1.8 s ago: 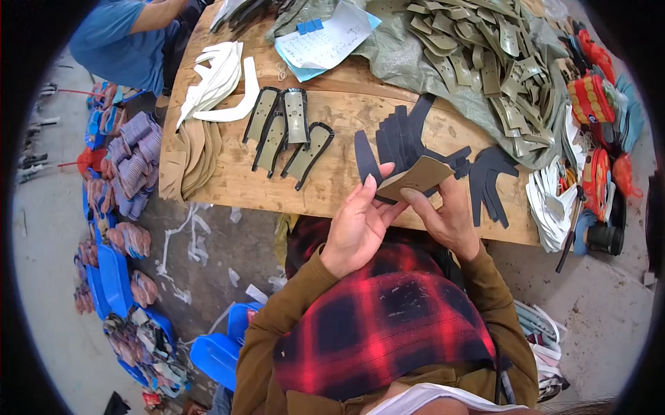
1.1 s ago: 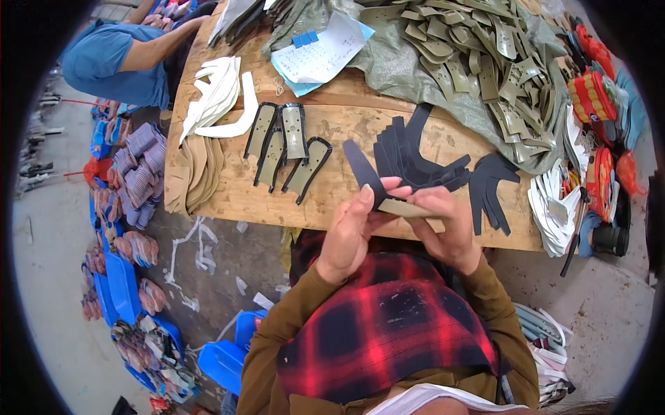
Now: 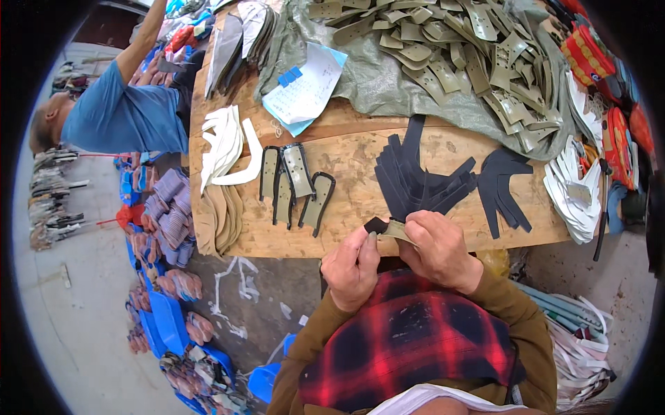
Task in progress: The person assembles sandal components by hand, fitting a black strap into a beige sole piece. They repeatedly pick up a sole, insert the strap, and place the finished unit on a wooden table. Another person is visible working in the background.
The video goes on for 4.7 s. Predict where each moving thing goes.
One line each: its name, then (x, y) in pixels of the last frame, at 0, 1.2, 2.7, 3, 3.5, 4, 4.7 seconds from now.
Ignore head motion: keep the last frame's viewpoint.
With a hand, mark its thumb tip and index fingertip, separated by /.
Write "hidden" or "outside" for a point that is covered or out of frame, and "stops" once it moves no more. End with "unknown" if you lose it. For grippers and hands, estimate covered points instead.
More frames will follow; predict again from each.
beige perforated sole piece: (398, 231) (403, 225) (400, 232) (386, 248) (383, 251) (384, 255) (393, 251)
black curved strap: (376, 225) (384, 223) (384, 229) (391, 215) (395, 219) (391, 226) (397, 228)
left hand: (370, 237)/(366, 223) (365, 226)/(373, 196) (397, 240)/(401, 238) (385, 246)/(375, 233) (380, 247)/(372, 245) (383, 246)/(369, 246) (381, 240)/(379, 233)
right hand: (407, 239)/(407, 227) (407, 239)/(404, 211) (404, 245)/(398, 221) (411, 230)/(408, 206) (402, 220)/(402, 224) (392, 220)/(384, 224) (413, 221)/(396, 227)

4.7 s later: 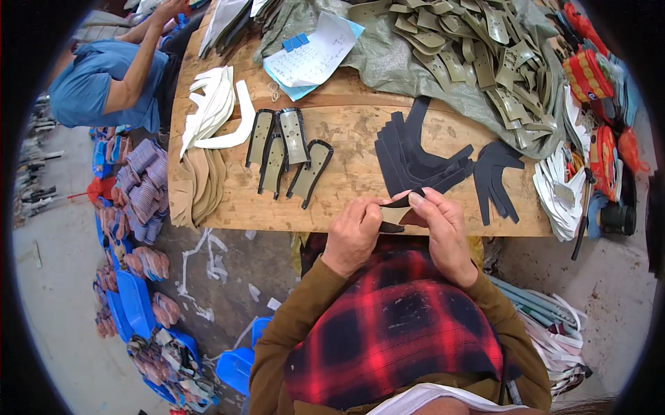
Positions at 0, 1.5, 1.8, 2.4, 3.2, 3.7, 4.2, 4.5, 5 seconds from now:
beige perforated sole piece: (391, 226) (381, 205) (411, 226) (405, 249) (411, 202) (399, 183) (399, 205) (394, 213) (373, 210)
black curved strap: (397, 203) (385, 186) (402, 208) (397, 232) (400, 195) (387, 177) (388, 197) (388, 195) (365, 185)
left hand: (376, 216)/(377, 208) (361, 167)/(373, 184) (392, 222)/(387, 184) (387, 234)/(385, 240) (400, 208)/(400, 215) (386, 196)/(388, 189) (381, 188)/(408, 213) (398, 213)/(408, 216) (358, 194)/(391, 209)
right hand: (416, 196)/(398, 201) (385, 210)/(398, 200) (410, 231)/(415, 218) (408, 225)/(413, 218) (422, 156)/(415, 173) (413, 154)/(389, 146) (412, 160)/(404, 160) (396, 190)/(393, 186) (386, 220)/(375, 193)

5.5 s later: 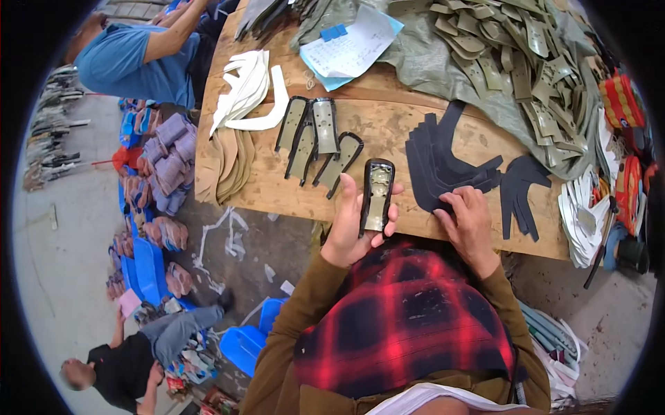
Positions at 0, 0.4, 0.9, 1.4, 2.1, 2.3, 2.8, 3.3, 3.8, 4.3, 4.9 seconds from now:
beige perforated sole piece: (377, 198) (370, 195) (349, 133) stops
black curved strap: (367, 189) (361, 183) (361, 133) stops
black curved strap: (428, 191) (428, 191) (433, 187) (403, 185) (396, 188) (399, 189) (394, 190) (403, 194) (416, 197) (404, 190) (405, 188)
beige perforated sole piece: hidden hidden hidden hidden hidden hidden (521, 90) (509, 92) (509, 155) (446, 193) (445, 194)
left hand: (337, 174)/(400, 189) (347, 177)/(385, 184) (431, 209)/(435, 201) (400, 176)/(415, 172) (393, 177)/(406, 177) (394, 177)/(409, 177) (386, 182)/(403, 177) (394, 188)/(410, 177) (391, 184)/(415, 171) (394, 188)/(419, 174) (398, 187)/(422, 174)
right hand: (444, 211)/(447, 197) (442, 209)/(447, 201) (448, 211)/(451, 206) (521, 91)/(533, 83) (543, 92)/(550, 89) (528, 60)/(538, 49) (536, 120)/(532, 105) (516, 108)/(528, 105) (507, 165)/(502, 144) (436, 208)/(442, 183) (434, 207)/(443, 185)

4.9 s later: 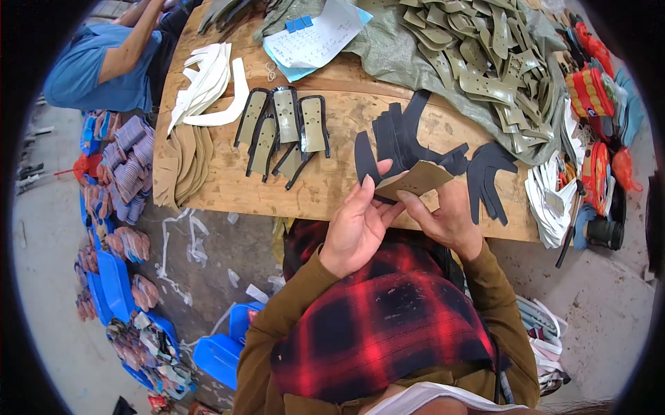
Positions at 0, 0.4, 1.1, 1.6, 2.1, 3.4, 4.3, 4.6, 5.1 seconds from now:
black curved strap: (371, 178) (373, 171) (373, 204) (371, 193) (372, 203) (388, 161) (399, 184) (391, 190) (373, 196)
beige perforated sole piece: (415, 181) (411, 199) (394, 213) (388, 198) (390, 208) (381, 214) (377, 212) (385, 200) (387, 216)
left hand: (365, 176)/(389, 163) (369, 173)/(386, 166) (370, 211)/(376, 196) (365, 205)/(370, 191) (383, 175)/(383, 178) (377, 201)/(378, 198) (371, 196)/(373, 191) (369, 196)/(372, 187) (398, 218)/(402, 214)
right hand: (404, 195)/(412, 172) (408, 207)/(417, 187) (400, 220)/(402, 207) (396, 215)/(399, 200) (390, 228)/(384, 191) (398, 185)/(384, 174) (410, 185)/(401, 186) (447, 183)/(422, 177) (400, 187)/(403, 202)

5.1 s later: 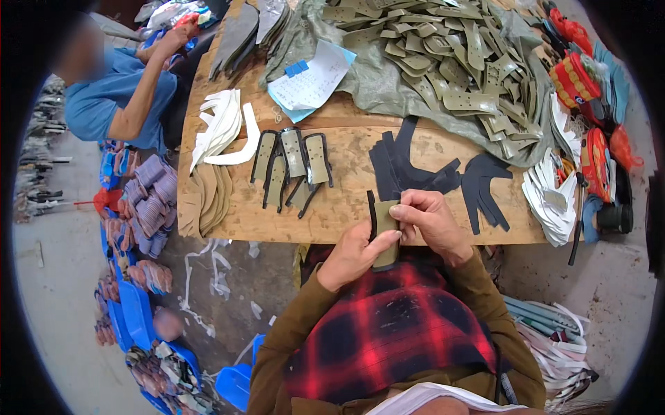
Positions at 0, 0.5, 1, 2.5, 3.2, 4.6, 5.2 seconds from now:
black curved strap: (372, 216) (362, 191) (389, 209) (394, 198) (380, 191) (265, 187) (265, 187)
beige perforated sole piece: (387, 232) (383, 232) (397, 225) (406, 206) (391, 198) (275, 187) (275, 187)
left hand: (396, 233)/(401, 230) (373, 188)/(381, 201) (394, 218)/(379, 173) (404, 213)/(403, 214) (373, 199)/(390, 214) (300, 175)/(261, 148) (387, 200)/(396, 199)
right hand: (395, 206)/(399, 219) (386, 194)/(394, 211) (401, 223)/(416, 225) (421, 162)/(403, 177) (387, 181)/(371, 182) (410, 201)/(411, 192) (419, 192)/(421, 180)

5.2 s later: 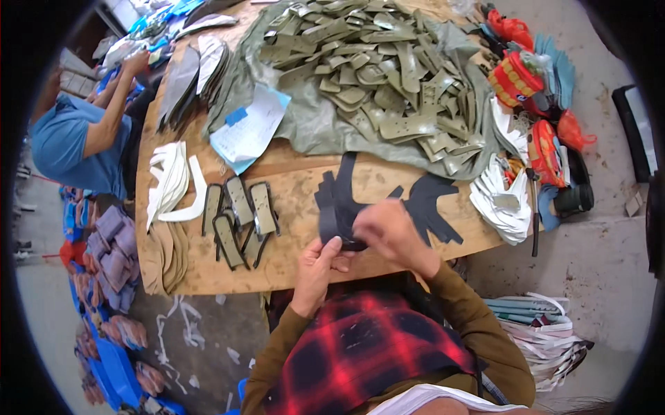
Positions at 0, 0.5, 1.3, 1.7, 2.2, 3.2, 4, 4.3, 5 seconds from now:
black curved strap: (338, 234) (305, 247) (323, 245) (323, 248) (326, 249) (320, 245) (335, 241) (328, 260) (341, 236)
beige perforated sole piece: (407, 127) (408, 128) (395, 137) (353, 235) (351, 242) (347, 262) (353, 242) (349, 252) (356, 238)
left hand: (336, 240)/(345, 237) (292, 242)/(302, 232) (293, 236)/(316, 223) (310, 239)/(332, 227) (314, 242)/(337, 229) (322, 253)/(318, 251) (330, 256)/(336, 240) (329, 249)/(336, 240) (325, 232)/(338, 237)
right hand: (366, 228)/(367, 216) (412, 132)/(432, 126) (394, 145)/(398, 137) (356, 247)/(353, 224) (354, 255)/(351, 232) (359, 266)/(354, 253) (357, 255)/(354, 240) (352, 271)/(340, 244) (358, 253)/(348, 229)

